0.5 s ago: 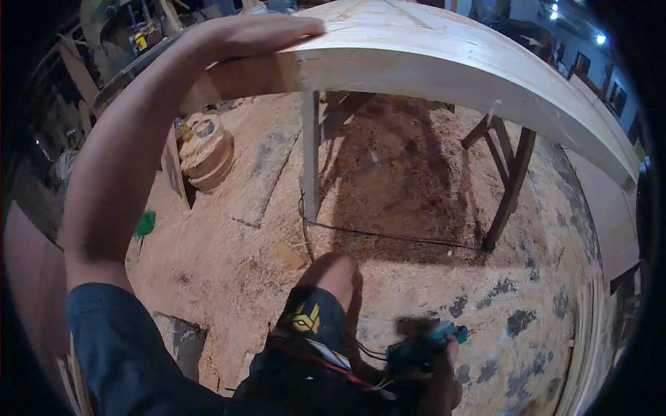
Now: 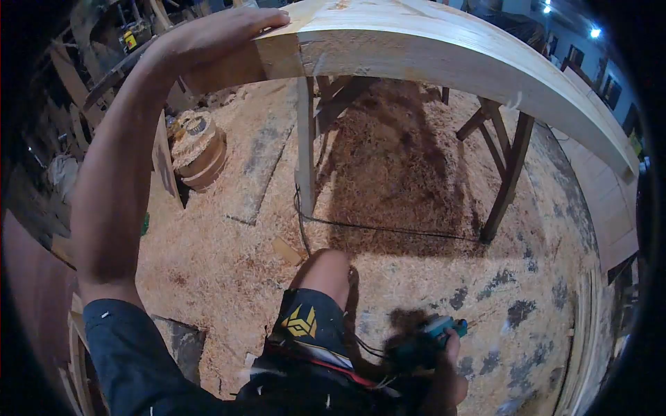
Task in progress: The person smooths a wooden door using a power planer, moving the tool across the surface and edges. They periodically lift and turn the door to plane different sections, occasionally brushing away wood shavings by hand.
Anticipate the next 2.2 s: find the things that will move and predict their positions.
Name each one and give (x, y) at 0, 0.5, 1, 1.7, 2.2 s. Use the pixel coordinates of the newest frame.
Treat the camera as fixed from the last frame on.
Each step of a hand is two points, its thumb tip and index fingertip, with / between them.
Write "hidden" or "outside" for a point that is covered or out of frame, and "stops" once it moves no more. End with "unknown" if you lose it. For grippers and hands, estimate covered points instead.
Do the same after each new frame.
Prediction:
teal power planer: (425, 344) (426, 341) (431, 341) (530, 370) hidden
left hand: (263, 20)/(277, 16) (253, 64)/(281, 19) (278, 16)/(283, 15) (279, 11)/(284, 3) outside
right hand: (441, 339)/(437, 341) (447, 327)/(444, 327) (444, 325)/(447, 325) (544, 383)/(549, 372) unknown

